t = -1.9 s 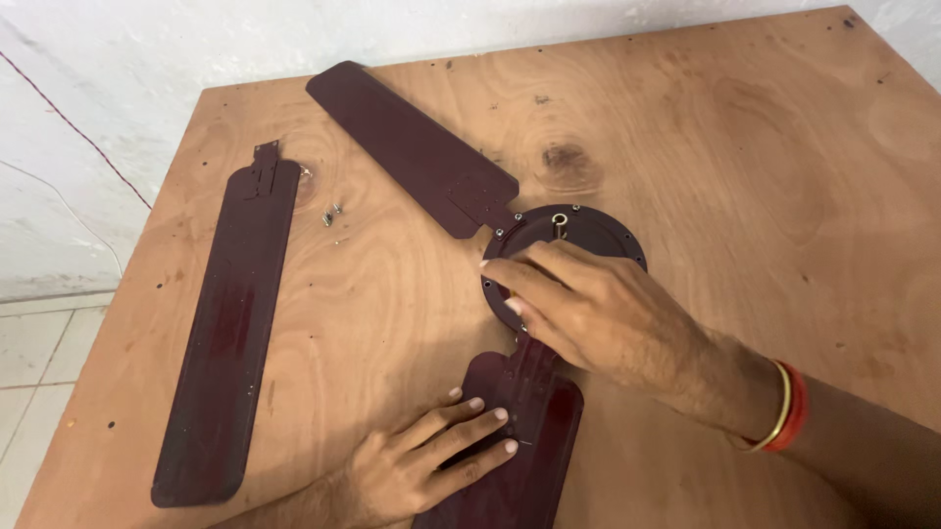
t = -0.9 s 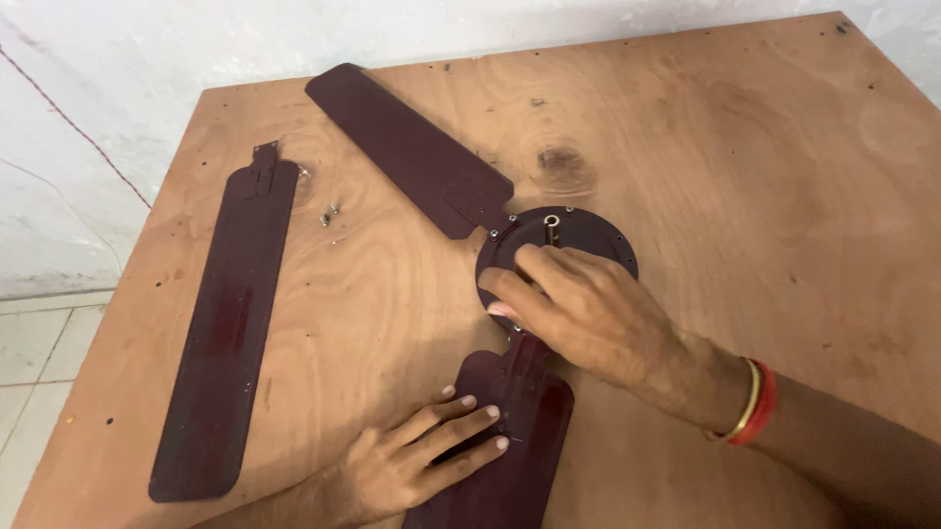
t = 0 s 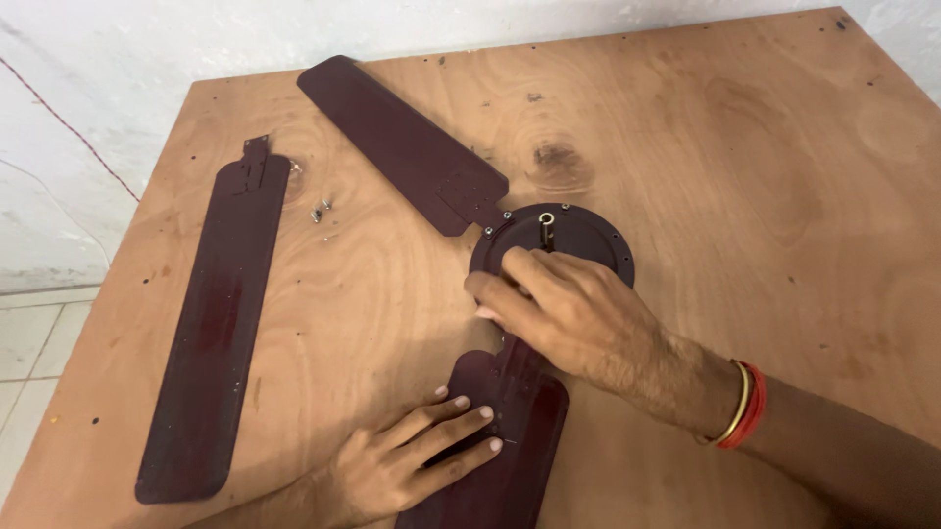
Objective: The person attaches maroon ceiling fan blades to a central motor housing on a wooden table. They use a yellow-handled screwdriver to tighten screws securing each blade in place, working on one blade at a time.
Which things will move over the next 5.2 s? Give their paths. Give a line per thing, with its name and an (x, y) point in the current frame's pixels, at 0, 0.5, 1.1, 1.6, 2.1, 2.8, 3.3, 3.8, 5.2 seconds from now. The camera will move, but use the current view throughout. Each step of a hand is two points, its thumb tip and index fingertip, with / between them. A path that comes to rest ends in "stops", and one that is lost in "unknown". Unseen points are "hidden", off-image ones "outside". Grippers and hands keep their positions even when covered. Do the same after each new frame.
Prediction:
yellow-handled screwdriver: (516, 299) (510, 307) (504, 316) (497, 305) (581, 343) (672, 383) (603, 389) (566, 347) (556, 336)
left hand: (459, 506)/(492, 435) (459, 475)/(495, 442) (456, 458)/(498, 446) (458, 451)/(495, 446) (455, 452)/(494, 443) stops
right hand: (495, 304)/(479, 278) (498, 315)/(479, 273) (489, 315)/(489, 277) (485, 325)/(488, 291) (549, 290)/(517, 248) (617, 388)/(602, 363) (600, 397)/(595, 376) (575, 349)/(549, 323) (577, 336)/(561, 324)

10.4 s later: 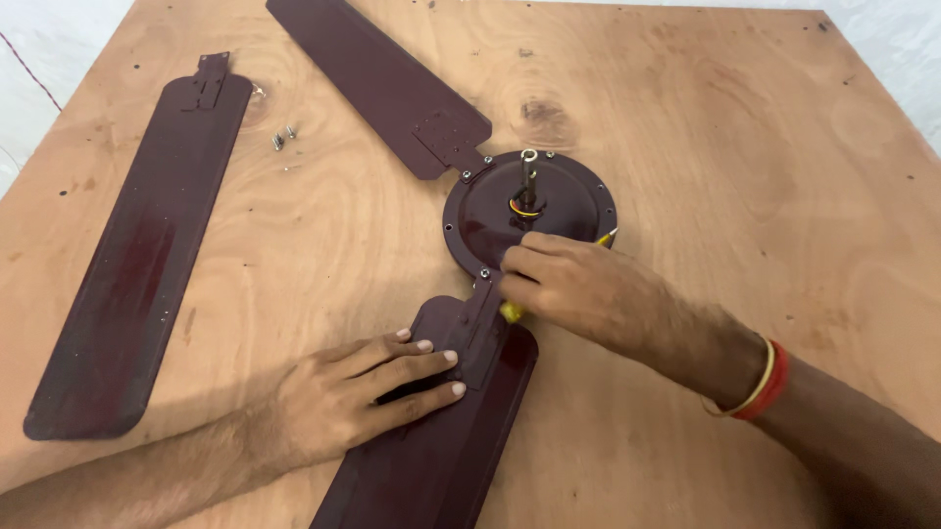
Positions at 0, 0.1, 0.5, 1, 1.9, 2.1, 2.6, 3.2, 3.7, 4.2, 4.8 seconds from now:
yellow-handled screwdriver: (516, 307) (524, 309) (522, 293) (521, 307) (522, 302) (534, 291) (523, 316) (532, 297) (523, 312) stops
left hand: (401, 405)/(456, 383) (402, 407)/(456, 383) (404, 409)/(456, 387) (406, 412)/(460, 393) (414, 416)/(467, 397) (417, 417)/(468, 398) (418, 425)/(467, 403) stops
right hand: (534, 305)/(519, 294) (533, 308)/(520, 289) (546, 289)/(530, 277) (549, 299)/(528, 287) (551, 299)/(543, 285) (525, 306)/(536, 278) (546, 310)/(526, 295) (526, 317)/(544, 286) (554, 306)/(534, 292) (548, 299)/(543, 285) (554, 303)/(541, 284)

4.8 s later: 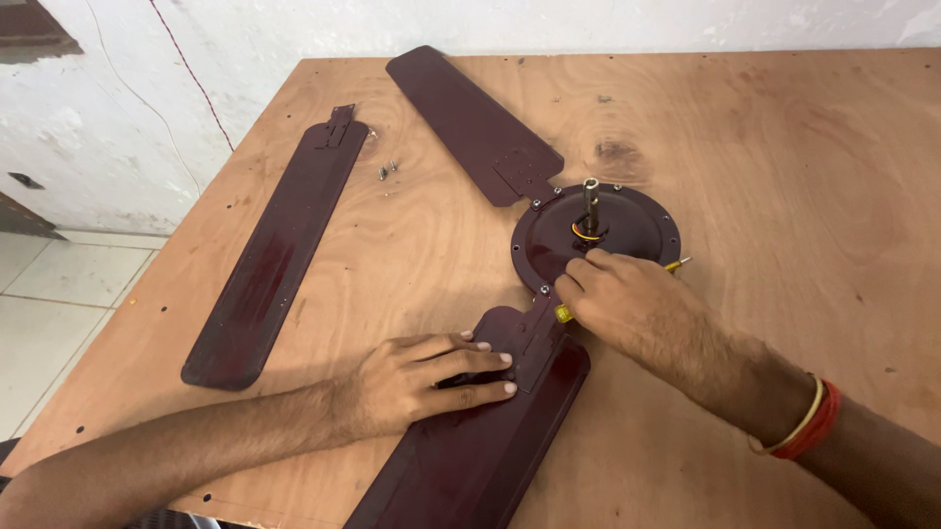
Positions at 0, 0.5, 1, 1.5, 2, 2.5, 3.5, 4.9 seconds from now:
yellow-handled screwdriver: (568, 312) (566, 303) (615, 257) (576, 225) (575, 237) (565, 248) (576, 247) (558, 241)
right hand: (601, 309)/(589, 290) (593, 291)/(592, 285) (561, 258)/(589, 240) (528, 242)/(562, 227) (529, 262)/(559, 241) (543, 264)/(535, 234) (551, 267)/(580, 227) (538, 262)/(570, 227)

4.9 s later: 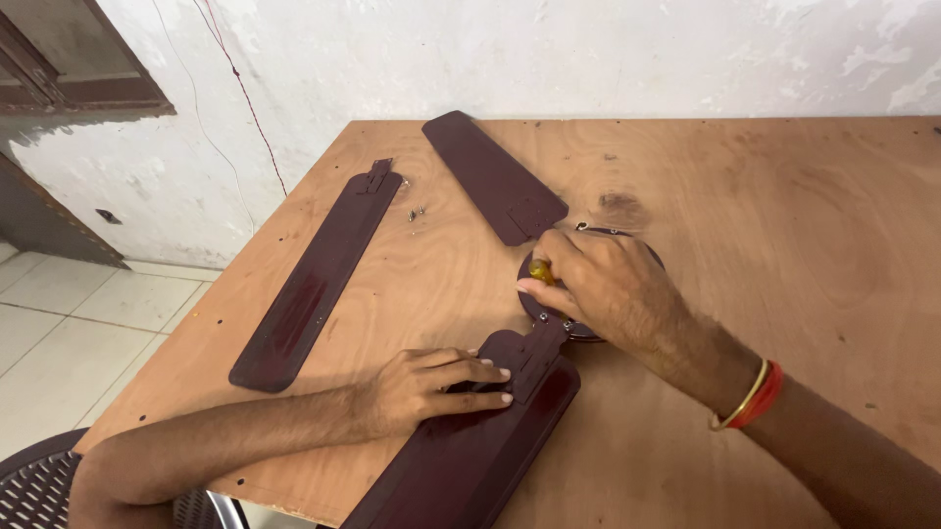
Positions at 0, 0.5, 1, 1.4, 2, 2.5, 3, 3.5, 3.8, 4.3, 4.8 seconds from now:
yellow-handled screwdriver: (544, 276) (554, 289) (550, 276) (578, 287) (565, 286) (564, 284) (570, 291) (563, 290) (569, 299) stops
left hand: (464, 410)/(506, 397) (466, 408)/(505, 394) (425, 434)/(499, 379) (416, 390)/(506, 329) (554, 314)/(561, 269) (558, 286)/(570, 246) (565, 290)/(580, 257) (558, 278)/(562, 260) (560, 291)/(572, 275) (567, 297)/(572, 268) (555, 299)/(580, 288)
right hand: (527, 293)/(554, 266) (541, 286)/(545, 264) (545, 287)/(527, 253) (572, 305)/(569, 260) (570, 308)/(568, 291) (569, 318)/(569, 299) (568, 319)/(576, 308) stops

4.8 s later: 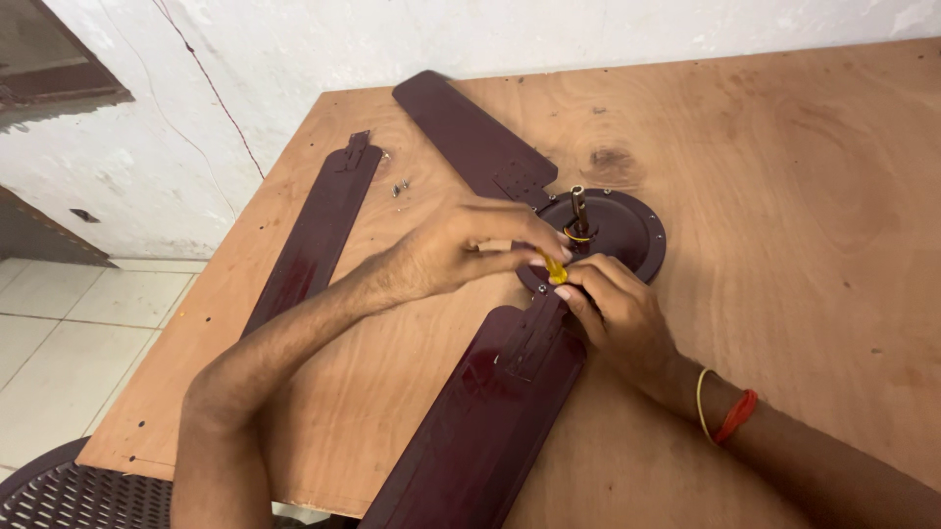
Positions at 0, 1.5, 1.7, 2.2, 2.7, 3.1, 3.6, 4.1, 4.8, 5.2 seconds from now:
left hand: (541, 270)/(567, 255) (544, 256)/(570, 240) (547, 265)/(546, 221) (546, 266)/(567, 231) (544, 247)/(563, 230) (541, 247)/(562, 238) (543, 262)/(562, 232) (546, 263)/(560, 252) (510, 242)/(536, 210) (393, 174)/(405, 164)

